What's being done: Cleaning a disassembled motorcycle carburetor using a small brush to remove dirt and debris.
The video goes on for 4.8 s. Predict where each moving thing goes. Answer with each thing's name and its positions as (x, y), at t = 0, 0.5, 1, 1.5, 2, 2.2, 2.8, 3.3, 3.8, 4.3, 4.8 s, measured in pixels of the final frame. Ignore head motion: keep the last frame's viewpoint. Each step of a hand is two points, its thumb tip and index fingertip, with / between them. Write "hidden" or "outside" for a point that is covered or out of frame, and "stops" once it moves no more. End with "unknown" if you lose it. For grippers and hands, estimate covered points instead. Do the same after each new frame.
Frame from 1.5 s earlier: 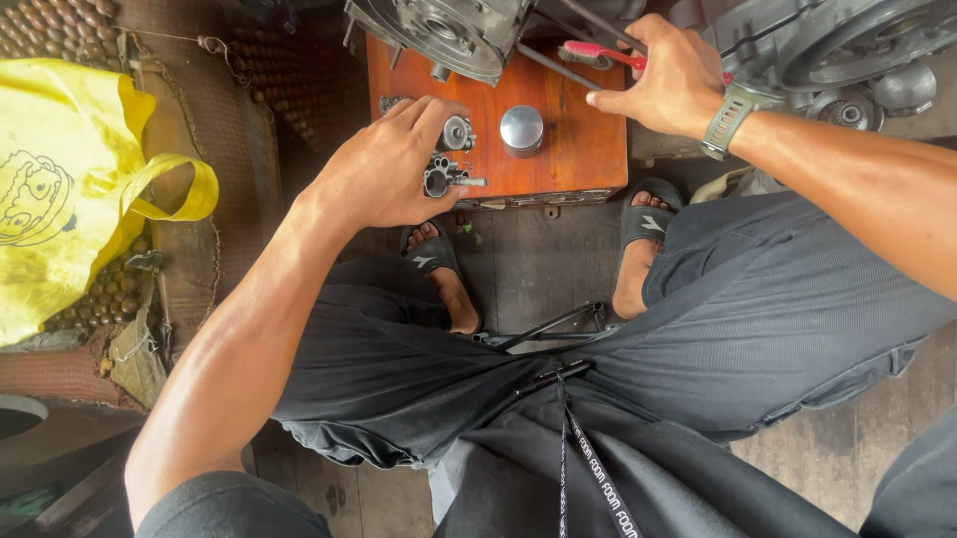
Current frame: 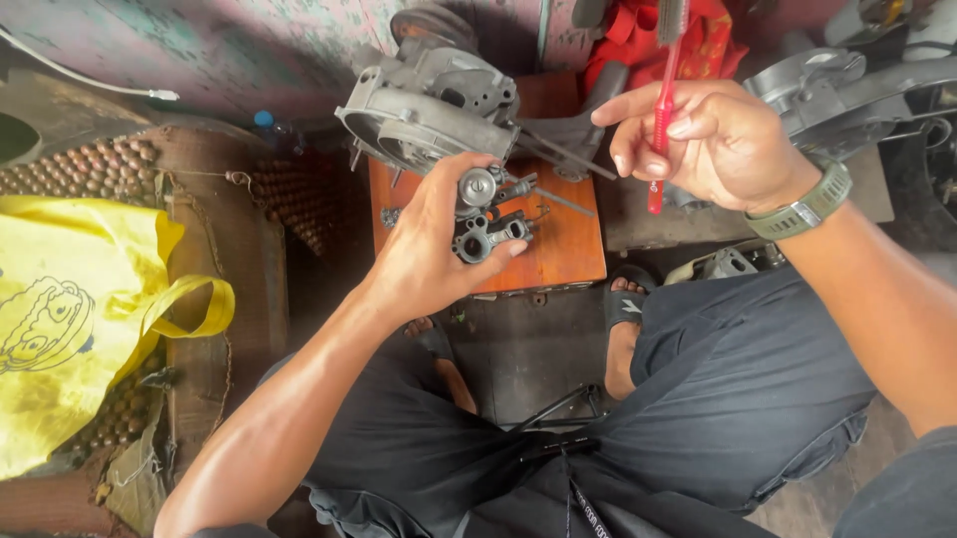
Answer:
grey metal carburetor body: (481, 218) (486, 189) (488, 191) (489, 192) (498, 210) (498, 209) (499, 212) (502, 210) (491, 204) stops
red and pink toothbrush: (665, 102) (670, 88) (608, 149) (608, 145) (588, 155) (587, 159) (595, 144) (603, 137) stops
left hand: (519, 244)/(489, 164) (529, 214)/(496, 130) (531, 221)/(486, 125) (533, 227)/(495, 139) (537, 242)/(506, 147) (537, 240)/(509, 142) (541, 247)/(510, 148) (542, 244)/(511, 145) (539, 236)/(500, 143) stops
right hand: (680, 133)/(602, 122) (624, 114)/(626, 132) (594, 156)/(585, 144) (600, 149)/(610, 139) (581, 163)/(601, 156) (578, 166)/(597, 158) (595, 146)/(606, 141) (615, 132)/(630, 134) (628, 120)/(615, 128) (617, 125)/(619, 128) (620, 128)/(619, 119)

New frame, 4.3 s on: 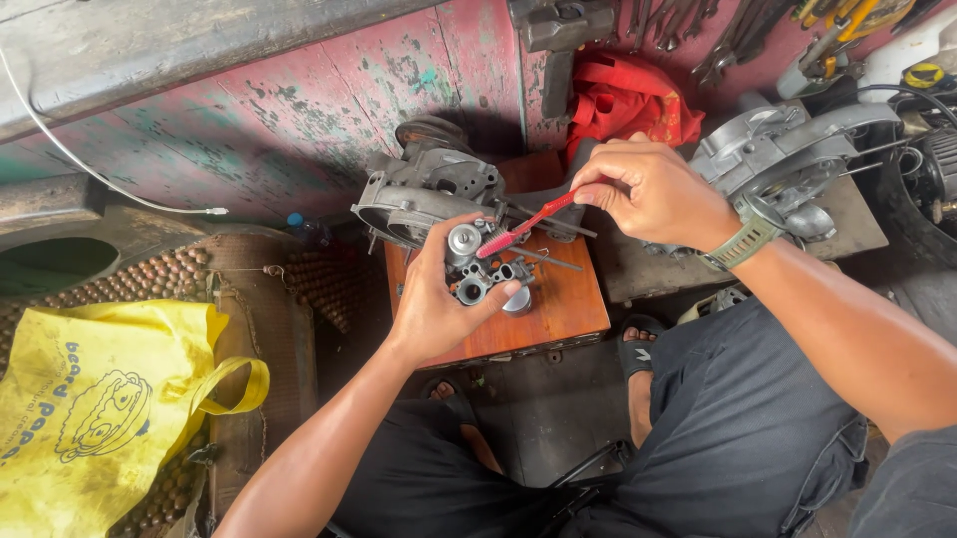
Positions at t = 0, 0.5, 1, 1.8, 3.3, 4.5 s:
grey metal carburetor body: (474, 266) (474, 268) (480, 271) (496, 288) (503, 297) (499, 287)
red and pink toothbrush: (558, 205) (560, 201) (555, 211) (563, 224) (561, 239) (565, 246)
left hand: (517, 289)/(476, 217) (517, 291)/(475, 219) (520, 293)/(480, 219) (528, 310)/(501, 235) (536, 318)/(512, 249) (522, 309)/(503, 242)
right hand: (571, 194)/(575, 196) (573, 196)/(571, 189) (569, 201)/(570, 199) (578, 212)/(584, 207) (570, 233)/(579, 235) (574, 234)/(583, 230)

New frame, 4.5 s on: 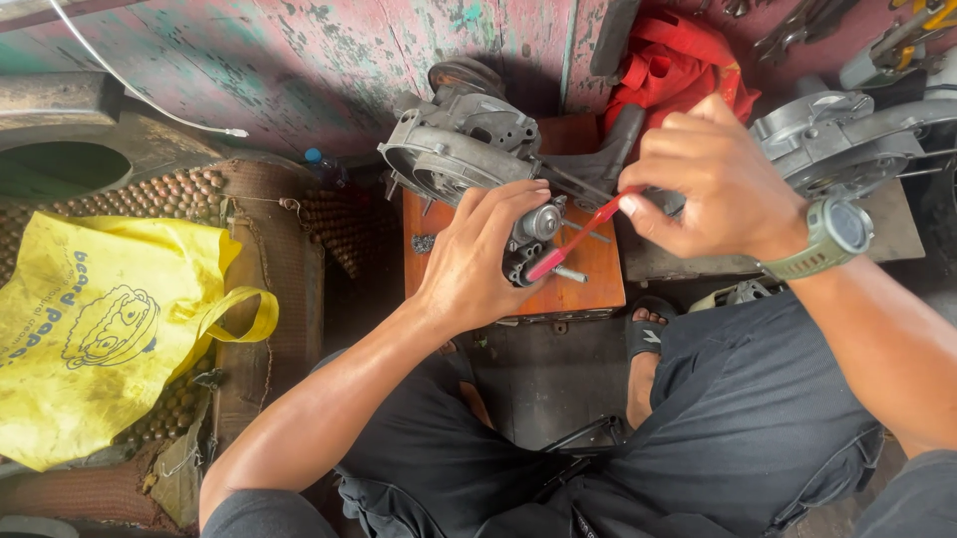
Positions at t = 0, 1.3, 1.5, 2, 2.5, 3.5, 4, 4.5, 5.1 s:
grey metal carburetor body: (532, 244) (497, 192) (498, 195) (501, 196) (499, 192) (499, 196) stops
red and pink toothbrush: (609, 209) (600, 235) (595, 238) (602, 236) (599, 234) (596, 236) (626, 247) (604, 261) (620, 254)
left hand: (551, 271)/(545, 195) (458, 210)/(490, 144) (451, 217)/(493, 147) (453, 215)/(500, 148) (460, 207)/(497, 143) (468, 211)/(495, 146) (496, 196)/(496, 145) (470, 209)/(500, 150) (505, 196)/(502, 150)
right hand: (622, 196)/(631, 194) (622, 238)/(602, 229) (618, 241)/(596, 231) (628, 242)/(601, 223) (622, 239)/(595, 219) (623, 237)/(581, 216) (667, 243)/(602, 229) (623, 271)/(572, 240) (646, 255)/(593, 234)

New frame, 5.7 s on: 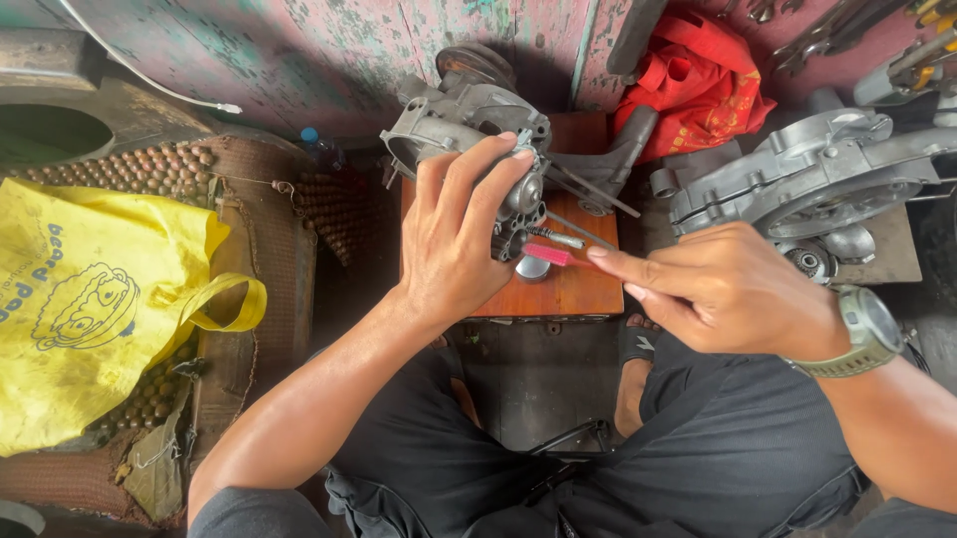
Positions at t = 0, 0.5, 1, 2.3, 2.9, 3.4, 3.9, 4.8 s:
left hand: (548, 216)/(524, 157) (527, 211)/(531, 161) (545, 217)/(531, 160) (566, 242)/(532, 161) (556, 226)/(534, 162) (552, 222)/(534, 164) (531, 212)/(535, 164) (526, 210)/(533, 162)
right hand: (639, 280)/(593, 253) (629, 279)/(586, 256) (629, 278)/(588, 255) (627, 285)/(587, 258) (624, 286)/(583, 254) (620, 284)/(579, 254) (617, 284)/(577, 256) (639, 282)/(598, 254)

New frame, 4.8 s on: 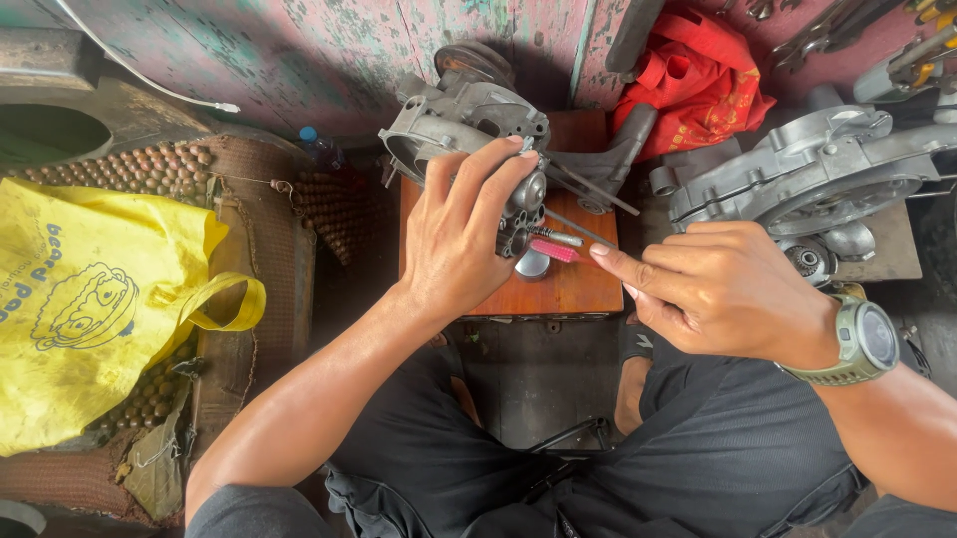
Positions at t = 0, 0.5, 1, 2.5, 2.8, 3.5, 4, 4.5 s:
red and pink toothbrush: (631, 273) (636, 275) (626, 276) (615, 283) (619, 274) (615, 272) (613, 263) (614, 263)
left hand: (522, 207)/(528, 158) (507, 212)/(525, 155) (530, 205)/(528, 156) (518, 219)/(532, 159) (519, 220)/(534, 163) (514, 218)/(531, 158) (502, 221)/(525, 155) (508, 225)/(525, 153)
right hand: (636, 278)/(595, 249) (638, 287)/(600, 252) (627, 288)/(592, 253) (615, 293)/(577, 257) (617, 270)/(578, 251) (621, 285)/(589, 255) (615, 269)/(605, 263) (614, 268)/(605, 256)

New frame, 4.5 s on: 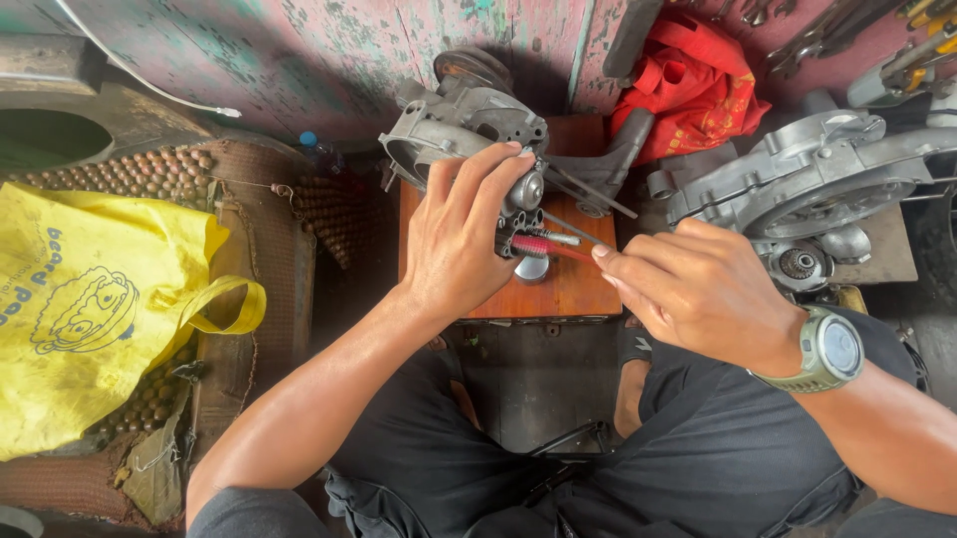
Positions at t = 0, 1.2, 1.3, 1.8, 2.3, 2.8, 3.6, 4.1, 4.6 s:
grey metal carburetor body: (519, 208) (566, 188) (571, 190) (574, 183) (563, 181) (545, 185) (547, 201) stops
red and pink toothbrush: (613, 265) (721, 201) (724, 200) (729, 217) (705, 215) (700, 206) (689, 224) stops
left hand: (508, 228)/(525, 157) (610, 221)/(569, 132) (612, 227)/(575, 136) (602, 224)/(574, 133) (592, 224)/(556, 130) (586, 222)/(543, 129) (589, 238)/(542, 148) stops
right hand: (613, 270)/(604, 258) (687, 225)/(654, 197) (708, 220)/(679, 173) (696, 228)/(695, 204) (677, 229)/(672, 210) (660, 218)/(658, 192) (647, 240)/(647, 218) stops

